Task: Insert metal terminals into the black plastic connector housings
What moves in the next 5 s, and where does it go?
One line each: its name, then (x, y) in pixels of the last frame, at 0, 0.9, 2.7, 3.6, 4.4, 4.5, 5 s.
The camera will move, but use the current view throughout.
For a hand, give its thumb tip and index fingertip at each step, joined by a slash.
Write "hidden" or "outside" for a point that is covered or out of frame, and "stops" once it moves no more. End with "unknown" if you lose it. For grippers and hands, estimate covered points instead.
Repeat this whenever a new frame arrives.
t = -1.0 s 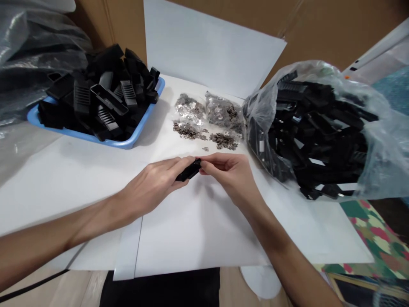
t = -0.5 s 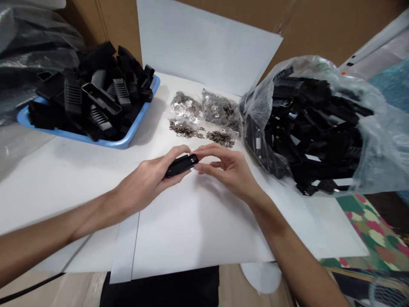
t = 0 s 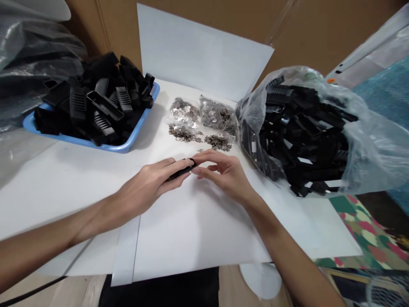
black plastic connector housing: (181, 170) (171, 158) hidden hidden hidden hidden hidden
black plastic connector housing: (78, 103) (78, 103) (186, 164) (189, 183) (190, 183) (189, 184) (186, 178)
small white label sticker: hidden hidden (126, 211) (203, 172) (190, 184) (191, 183) (185, 178)
left hand: (187, 178)/(195, 165) (183, 151)/(183, 161) (190, 155)/(173, 162) (185, 187)/(191, 179) (186, 190)/(186, 182) (185, 191)/(186, 182) (186, 184)/(193, 171)
right hand: (192, 171)/(189, 162) (195, 166)/(181, 159) (131, 211)/(129, 209) (208, 179)/(200, 170) (193, 186)/(186, 179) (191, 184)/(187, 176) (201, 154)/(197, 157)

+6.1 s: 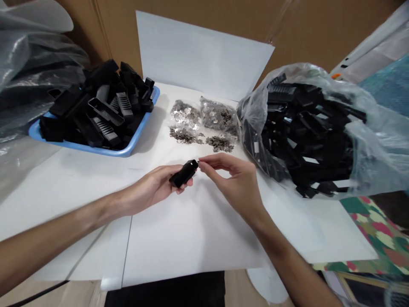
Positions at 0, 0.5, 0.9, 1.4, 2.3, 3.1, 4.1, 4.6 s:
black plastic connector housing: (184, 173) (184, 169) (182, 173) (183, 176) (183, 177) (174, 170) (174, 171) (176, 175)
small metal terminal: (198, 162) (196, 159) (196, 165) hidden hidden hidden (204, 159) (190, 171)
left hand: (187, 166)/(195, 179) (183, 162)/(195, 173) (182, 162)/(187, 160) (189, 185)/(193, 169) (188, 185)/(198, 172) (181, 165)/(180, 182) (189, 181)/(188, 166) (180, 183)/(181, 174)
right hand: (201, 164)/(198, 164) (199, 166)/(191, 151) (195, 173)/(194, 164) (196, 169)/(196, 174) (195, 178)/(191, 167) (193, 177)/(181, 168) (206, 160)/(205, 158) (195, 174)/(189, 170)

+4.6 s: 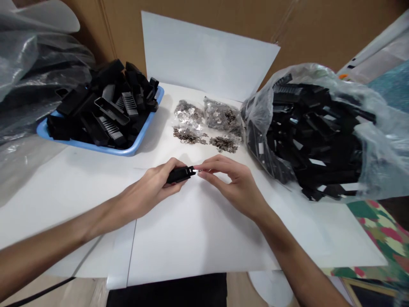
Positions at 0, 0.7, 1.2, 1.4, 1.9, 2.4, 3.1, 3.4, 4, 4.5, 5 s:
black plastic connector housing: (180, 174) (184, 178) (183, 177) (185, 177) (186, 177) (186, 179) (173, 169) (167, 169) (356, 107) (343, 105) hidden
black plastic connector housing: (95, 130) (95, 130) (95, 130) (95, 130) (95, 130) (95, 130) (95, 130) (95, 130) (98, 135) (101, 139) (167, 157)
left hand: (183, 182)/(185, 173) (183, 185)/(183, 179) (186, 184)/(187, 178) (187, 184)/(189, 170) (185, 187)/(203, 177) (186, 186)/(204, 178) (184, 165)/(187, 172) (179, 164)/(183, 164) (99, 137)/(112, 137) (94, 138)/(110, 136) (160, 146)/(158, 150)
right hand: (199, 174)/(194, 170) (199, 175)/(201, 173) (198, 175)/(197, 172) (195, 183)/(193, 165) (195, 181)/(194, 172) (196, 182)/(196, 175) (195, 179)/(179, 166) (189, 177)/(183, 161) (345, 96)/(348, 89) (331, 102)/(327, 113) (133, 225)/(138, 213)

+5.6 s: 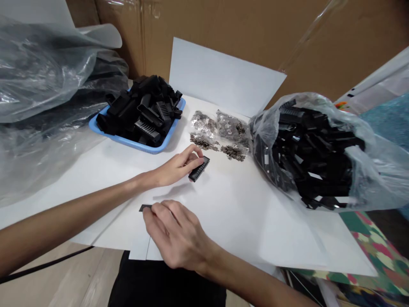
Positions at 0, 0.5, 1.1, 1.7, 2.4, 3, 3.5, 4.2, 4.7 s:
black plastic connector housing: (199, 168) (195, 175) (198, 179) (199, 175) (196, 165) (202, 174) (202, 174) (197, 165) hidden
small white label sticker: (146, 207) (210, 174) (198, 179) (199, 175) hidden hidden hidden hidden hidden
small metal terminal: hidden hidden hidden (231, 155) (221, 167) (214, 172) hidden hidden hidden
left hand: (206, 158)/(202, 160) (207, 163)/(209, 169) (207, 169)/(207, 175) (213, 161)/(213, 171) (206, 173)/(205, 163) (207, 182)/(216, 171) (204, 181)/(214, 181) (203, 175)/(203, 152) (219, 168)/(221, 169)
right hand: (152, 219)/(139, 220) (214, 180)/(207, 173) (202, 183)/(195, 177) (232, 153)/(233, 159) (220, 169)/(218, 165) (214, 177)/(213, 166) (212, 181)/(209, 177) (207, 175)/(204, 167) (213, 171)/(212, 161)

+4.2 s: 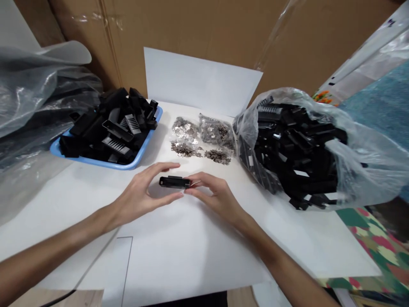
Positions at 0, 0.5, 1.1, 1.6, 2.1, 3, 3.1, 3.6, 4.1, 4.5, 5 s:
black plastic connector housing: (175, 182) hidden hidden hidden hidden (180, 190) stops
left hand: (180, 194)/(180, 167) (192, 187)/(196, 187) (193, 184)/(194, 190) (192, 187)/(195, 189) (192, 186)/(193, 190) (189, 176)/(192, 179) (192, 178)/(193, 180) (188, 181)/(189, 179) (187, 178)/(187, 177) (187, 174)/(189, 179) (189, 178)/(193, 191)
right hand: (185, 192)/(183, 183) (188, 189)/(183, 181) (189, 190)/(186, 182) (188, 191)/(184, 183) (189, 190)/(185, 182) (195, 187)/(190, 181) (196, 186)/(189, 181) (195, 190)/(190, 177) (195, 195)/(186, 178) (198, 188)/(196, 176) (194, 187)/(191, 176)

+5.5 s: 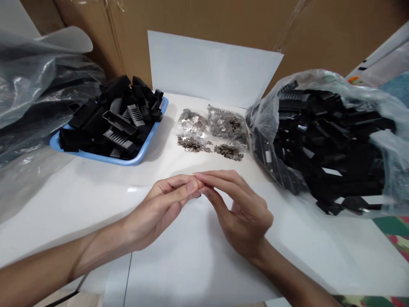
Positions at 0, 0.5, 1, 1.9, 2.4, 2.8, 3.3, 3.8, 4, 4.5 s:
black plastic connector housing: (188, 189) (188, 189) (188, 189) (188, 189) (187, 188) (189, 188) (180, 174) (190, 179) (189, 183) (186, 187)
left hand: (203, 179)/(202, 193) (202, 181)/(197, 198) (201, 179)/(197, 194) (180, 173)/(177, 174) (185, 194)/(190, 189) (184, 196)/(200, 182) (191, 173)/(194, 174) (197, 174)/(202, 177) (198, 177)/(205, 179) (192, 167)/(204, 179)
right hand: (204, 186)/(195, 178) (204, 187)/(192, 180) (202, 186)/(192, 178) (196, 195)/(200, 184) (199, 193)/(197, 187) (198, 195)/(197, 187) (198, 190)/(198, 174) (205, 182)/(194, 171) (203, 182)/(198, 177) (215, 162)/(201, 163)

